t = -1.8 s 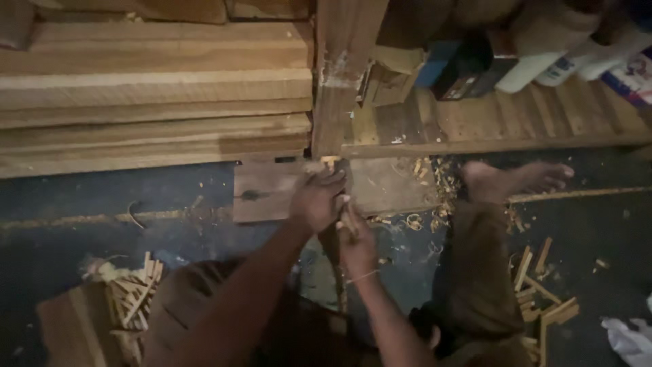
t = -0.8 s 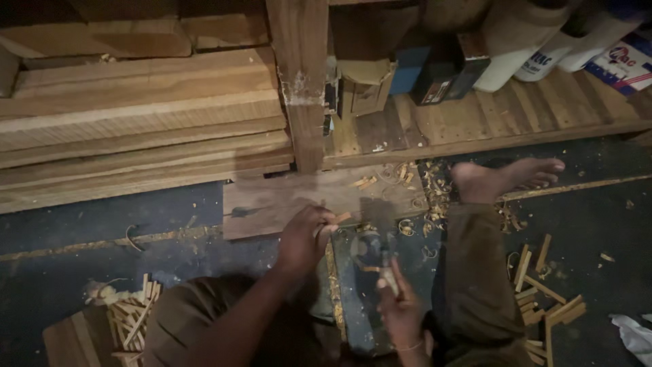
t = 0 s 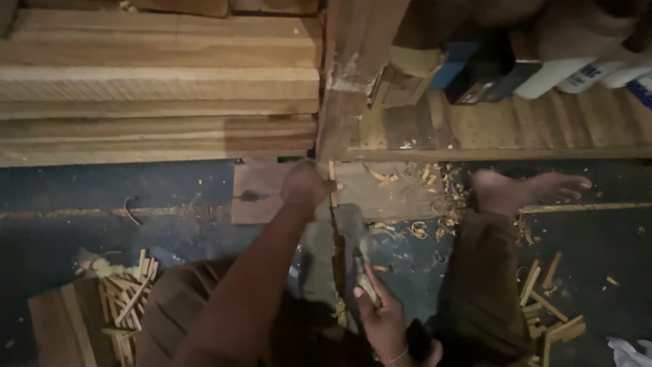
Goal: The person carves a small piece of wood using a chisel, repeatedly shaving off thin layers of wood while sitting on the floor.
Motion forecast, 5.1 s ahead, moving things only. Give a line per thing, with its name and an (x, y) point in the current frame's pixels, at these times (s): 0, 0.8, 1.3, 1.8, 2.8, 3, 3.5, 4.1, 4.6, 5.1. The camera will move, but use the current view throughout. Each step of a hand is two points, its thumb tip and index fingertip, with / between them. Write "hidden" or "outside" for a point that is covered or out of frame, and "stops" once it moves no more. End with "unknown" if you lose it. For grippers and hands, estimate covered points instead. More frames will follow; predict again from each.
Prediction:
wide chisel with wooden handle: (360, 265) (349, 270) (346, 243) (339, 209) (376, 268) (368, 270) (354, 267) (352, 268) (353, 273) (350, 268)
left hand: (340, 188)/(318, 171) (341, 251)/(347, 230) (340, 236)/(345, 217) (338, 207)/(338, 196) (329, 180)/(321, 172) (337, 185)/(317, 173) (339, 184)/(318, 174) (339, 185)/(320, 178) (356, 275)/(350, 248) (355, 270)/(351, 240)
right hand: (358, 288)/(369, 263) (348, 288)/(356, 264) (342, 268)/(354, 244) (336, 230)/(348, 205) (372, 287)/(386, 265) (364, 291)/(375, 268) (351, 287)/(362, 263) (350, 291)/(359, 265) (351, 294)/(361, 275) (349, 289)/(359, 269)

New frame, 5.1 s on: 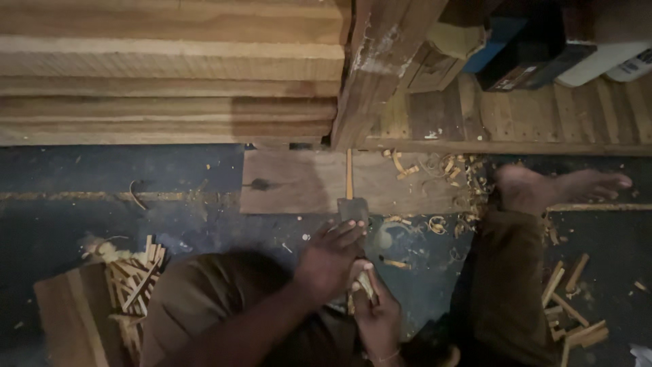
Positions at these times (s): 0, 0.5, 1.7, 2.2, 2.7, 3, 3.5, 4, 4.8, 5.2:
wide chisel with wooden handle: (360, 264) (354, 217) (359, 198) (390, 261) (384, 255) (384, 252) (373, 265) (365, 265) (368, 235) (363, 268)
left hand: (365, 267)/(362, 236) (360, 210)/(360, 190) (364, 190)/(362, 167) (367, 186)/(340, 169) (348, 177)/(337, 167) (343, 172)/(337, 168) (348, 175)/(326, 167) (355, 191)/(341, 183) (367, 232)/(368, 198) (364, 270)/(360, 236)
right hand: (358, 285)/(369, 265) (350, 240)/(362, 221) (354, 216)/(369, 190) (382, 283)/(399, 262) (379, 275)/(393, 253) (378, 276)/(394, 255) (371, 287)/(384, 261) (362, 288)/(375, 262) (367, 255)/(379, 229) (359, 290)/(369, 267)

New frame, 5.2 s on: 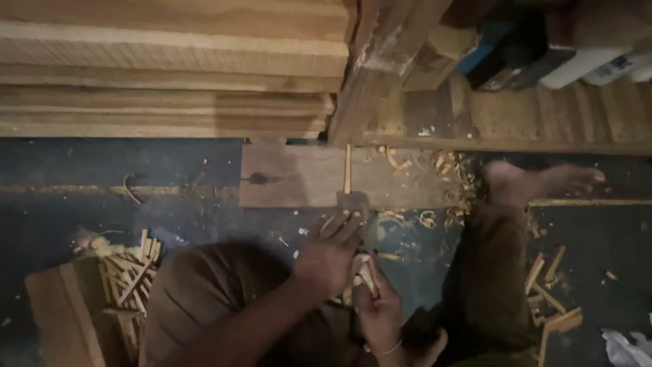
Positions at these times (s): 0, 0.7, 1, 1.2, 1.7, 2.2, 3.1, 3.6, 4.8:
wide chisel with wooden handle: (362, 258) (362, 207) (376, 243) (360, 253) (361, 225) (366, 260) (371, 247) (365, 252) (359, 258)
left hand: (363, 260)/(360, 228) (364, 206)/(366, 173) (370, 253)/(375, 217) (359, 262)/(360, 227) (358, 228)/(362, 203) (363, 265)/(365, 230) (368, 252)/(373, 221) (366, 252)/(366, 221) (360, 263)/(360, 228)
right hand: (358, 280)/(367, 258) (360, 229)/(371, 206) (373, 272)/(387, 247) (361, 276)/(370, 259) (358, 245)/(367, 224) (362, 280)/(373, 259) (366, 269)/(376, 248) (363, 271)/(375, 249) (357, 277)/(364, 258)

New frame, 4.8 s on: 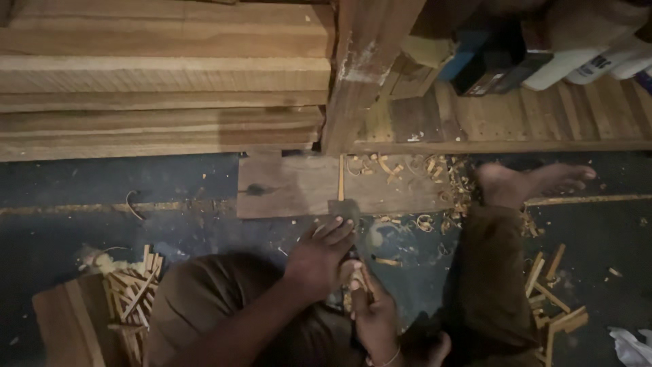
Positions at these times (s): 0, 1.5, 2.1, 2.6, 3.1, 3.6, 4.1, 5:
wide chisel with wooden handle: (354, 263) (353, 243) (352, 210) (383, 230) (400, 223) (375, 250) (349, 262) (357, 255)
left hand: (355, 267)/(353, 233) (353, 241)/(353, 215) (351, 214)/(357, 184) (339, 178)/(331, 173) (323, 188)/(322, 181) (336, 173)/(318, 161) (358, 248)/(349, 226) (363, 247)/(362, 219)
right hand: (353, 282)/(360, 263) (354, 261)/(359, 243) (352, 221)/(361, 200) (378, 250)/(392, 228) (390, 243)/(404, 223) (371, 274)/(383, 250) (349, 281)/(358, 253) (355, 278)/(367, 248)

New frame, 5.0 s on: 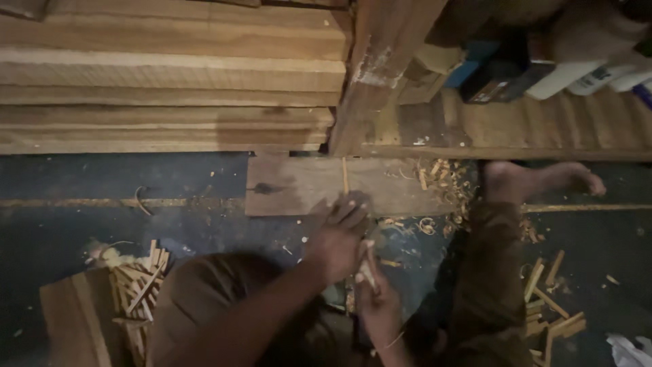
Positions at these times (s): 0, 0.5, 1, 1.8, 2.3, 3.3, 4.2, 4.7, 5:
wide chisel with wooden handle: (363, 253) (359, 223) (392, 221) (367, 247) (360, 224) (386, 244) (363, 235) (360, 211) (368, 263)
small thin wooden stick: (345, 178) (345, 178) (356, 180) (353, 168) (354, 162) (352, 169) stops
left hand: (368, 245)/(368, 218) (365, 211)/(364, 190) (342, 181)/(356, 164) (352, 169)/(338, 157) (362, 214)/(362, 197) (349, 173)/(341, 167) (365, 225)/(364, 204) (366, 202)/(364, 180) (370, 257)/(370, 230)
right hand: (360, 275)/(372, 246) (357, 244)/(367, 217) (386, 244)/(400, 218) (363, 267)/(373, 246) (357, 239)/(368, 214) (377, 265)/(394, 244) (360, 253)/(371, 229) (357, 229)/(369, 204) (365, 282)/(376, 256)

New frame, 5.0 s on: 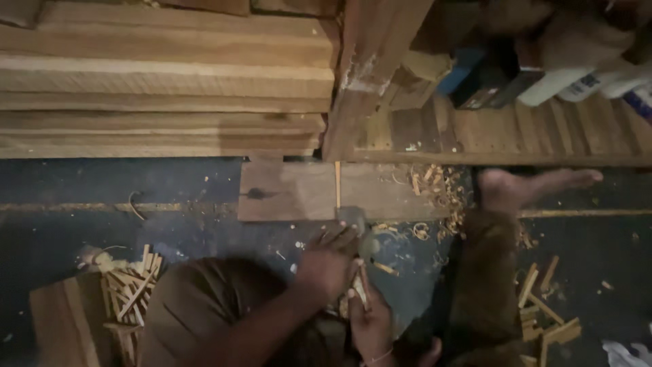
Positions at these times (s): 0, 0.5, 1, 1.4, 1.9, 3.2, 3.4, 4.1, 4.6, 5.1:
wide chisel with wooden handle: (356, 269) (351, 234) (372, 236) (371, 255) (352, 257) (375, 242) (390, 254) (376, 246) (373, 241) (386, 274)
small thin wooden stick: (338, 185) (338, 185) (344, 181) (339, 178) (340, 179) (350, 189) (344, 180) (334, 284) (308, 284) hidden
left hand: (357, 264)/(358, 237) (352, 228)/(352, 207) (350, 198)/(346, 180) (341, 185)/(331, 179) (341, 181)/(322, 173) (355, 199)/(348, 183) (348, 187)/(338, 174) (337, 317)/(326, 231) (296, 289)/(298, 243) (183, 311)/(185, 267)
right hand: (353, 289)/(364, 263) (347, 253)/(358, 228) (364, 253)/(378, 233) (365, 272)/(378, 249) (348, 277)/(360, 254) (366, 265)/(381, 244) (376, 272)/(396, 257) (362, 269)/(385, 241) (357, 266)/(381, 244) (378, 297)/(388, 293)

